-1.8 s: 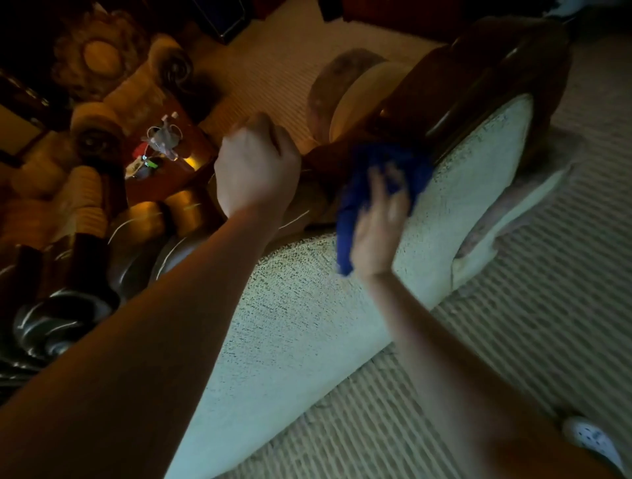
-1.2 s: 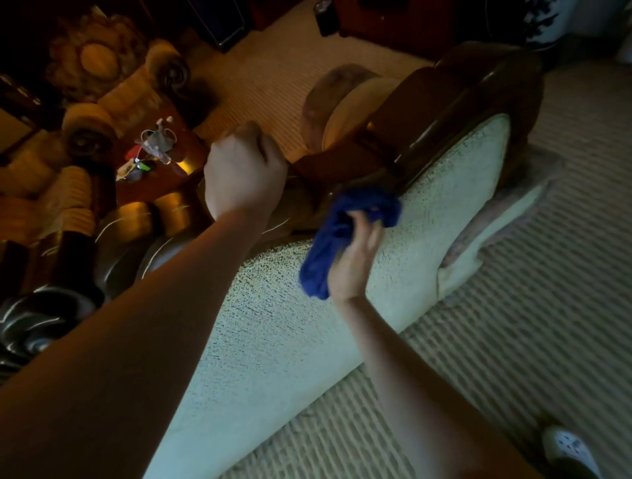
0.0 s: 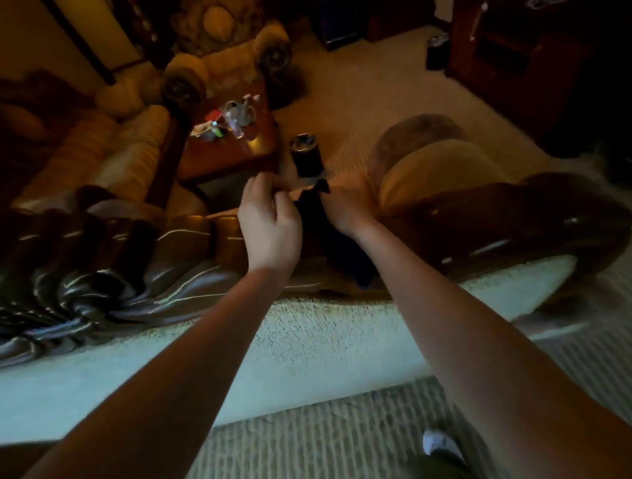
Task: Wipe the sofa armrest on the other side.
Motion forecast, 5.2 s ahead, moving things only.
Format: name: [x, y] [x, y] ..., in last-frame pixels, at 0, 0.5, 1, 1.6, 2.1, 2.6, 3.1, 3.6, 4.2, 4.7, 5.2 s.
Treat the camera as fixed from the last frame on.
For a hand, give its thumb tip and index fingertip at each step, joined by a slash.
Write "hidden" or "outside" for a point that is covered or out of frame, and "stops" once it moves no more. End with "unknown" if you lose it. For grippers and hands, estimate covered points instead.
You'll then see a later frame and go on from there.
blue cleaning cloth: [331, 237] [305, 245] [285, 259] [301, 235] [293, 215] [322, 219] [292, 223] [315, 213] [249, 219] [288, 236] [309, 254]
left hand: [276, 195]/[287, 195] [234, 213]/[244, 198] [186, 224]/[200, 208] [212, 210]/[227, 201] [243, 230]/[231, 213] [244, 234]/[239, 216] [242, 228]/[240, 218] [242, 223]/[243, 217] [203, 208]/[211, 211] [206, 210]/[218, 210] [215, 208]/[230, 217]
right hand: [316, 191]/[315, 205] [276, 194]/[275, 215] [245, 205]/[249, 212] [243, 209]/[251, 219] [259, 201]/[236, 201] [298, 211]/[269, 201] [297, 214]/[260, 206] [327, 210]/[293, 207] [251, 231]/[251, 223] [261, 269]/[252, 237] [286, 263]/[299, 241]

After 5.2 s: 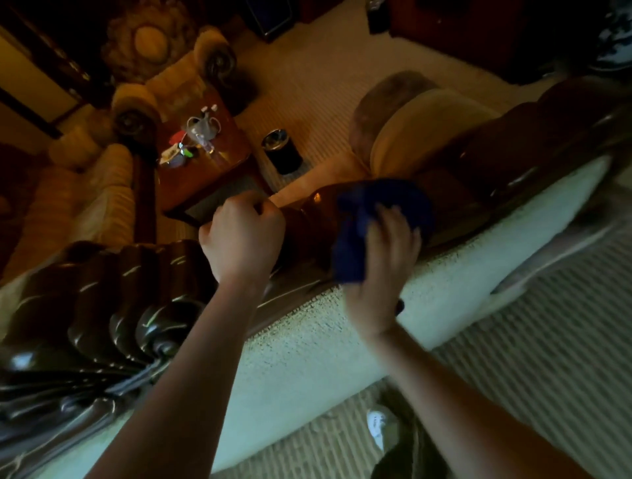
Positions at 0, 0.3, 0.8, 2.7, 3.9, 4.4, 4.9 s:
blue cleaning cloth: [370, 222] [388, 215] [390, 229] [281, 274] [294, 274] [263, 316] [243, 340]
left hand: [262, 206]/[279, 210] [264, 209]/[273, 222] [260, 208]/[275, 213] [171, 232]/[188, 210] [177, 234]/[186, 221] [241, 267]/[244, 236] [252, 260]/[248, 246]
right hand: [350, 239]/[355, 213] [380, 220]/[388, 193] [400, 224]/[411, 198] [246, 254]/[221, 231] [303, 279]/[282, 236] [242, 344]/[241, 312] [217, 360]/[226, 323]

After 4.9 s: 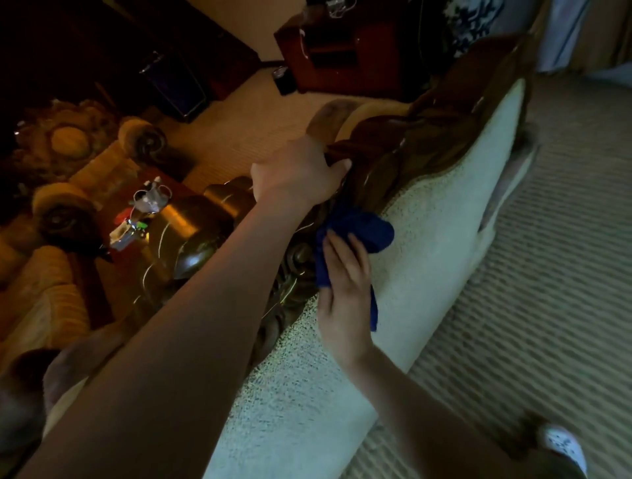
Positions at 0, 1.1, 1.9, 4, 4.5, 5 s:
blue cleaning cloth: [351, 242] [343, 267] [352, 199] [313, 207] [336, 192] [339, 198]
left hand: [349, 155]/[329, 162] [348, 154]/[325, 164] [281, 114]/[288, 126] [320, 147]/[294, 159] [317, 158]/[296, 168] [323, 151]/[298, 168]
right hand: [331, 272]/[328, 236] [330, 283]/[338, 244] [301, 149]/[306, 161] [264, 202]/[258, 225] [283, 183]/[282, 203] [291, 199]/[291, 212]

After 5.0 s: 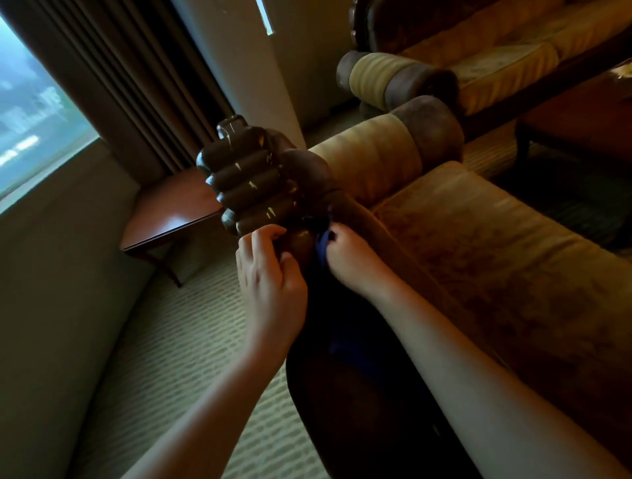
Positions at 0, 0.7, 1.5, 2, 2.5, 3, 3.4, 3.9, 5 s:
blue cleaning cloth: [341, 301] [333, 253] [327, 252] [283, 260] [251, 235] [251, 263] [245, 257] [250, 255] [279, 204]
left hand: [285, 257]/[281, 231] [287, 256]/[286, 236] [263, 259]/[265, 239] unknown
right hand: [326, 239]/[314, 238] [312, 209]/[306, 209] [379, 187]/[435, 159] [272, 198]/[297, 158] [226, 170]/[257, 120] [231, 202]/[256, 142] [226, 191]/[212, 135] [229, 198]/[219, 149] [262, 123]/[306, 101]

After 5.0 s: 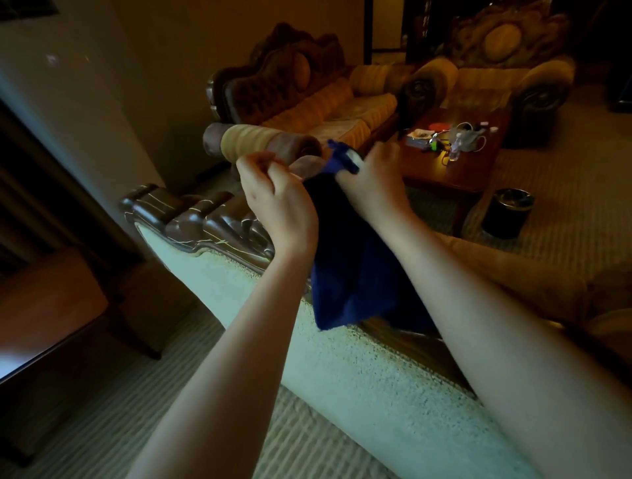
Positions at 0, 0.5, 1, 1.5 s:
blue cleaning cloth: [355, 252] [340, 246] [323, 242] [305, 237]
left hand: [270, 170]/[275, 160] [258, 175]/[259, 165] [236, 184]/[245, 175] [193, 199]/[206, 189]
right hand: [335, 171]/[369, 148] [314, 166]/[323, 164] [272, 186]/[279, 177] [244, 204]/[253, 196]

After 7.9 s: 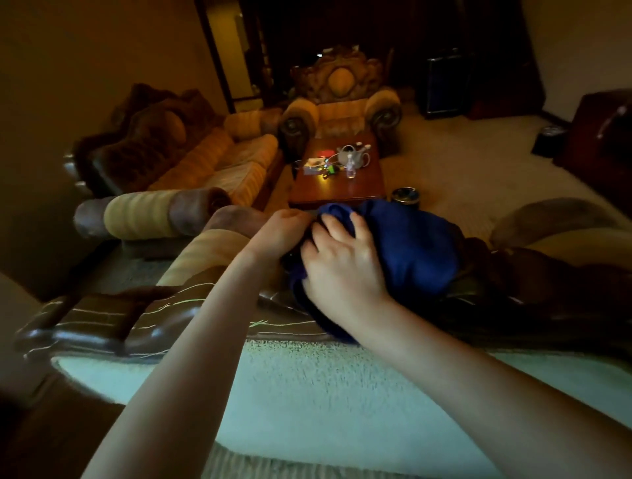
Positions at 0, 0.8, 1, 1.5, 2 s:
blue cleaning cloth: [390, 255] [373, 267] [367, 253] [329, 324] [334, 335]
left hand: [313, 216]/[318, 223] [334, 181]/[354, 203] [342, 192]/[365, 202] [349, 222]/[373, 204] [343, 219]/[372, 201]
right hand: [309, 265]/[311, 250] [296, 267]/[297, 258] [364, 279]/[375, 227] [355, 310]/[372, 293] [359, 327]/[365, 311]

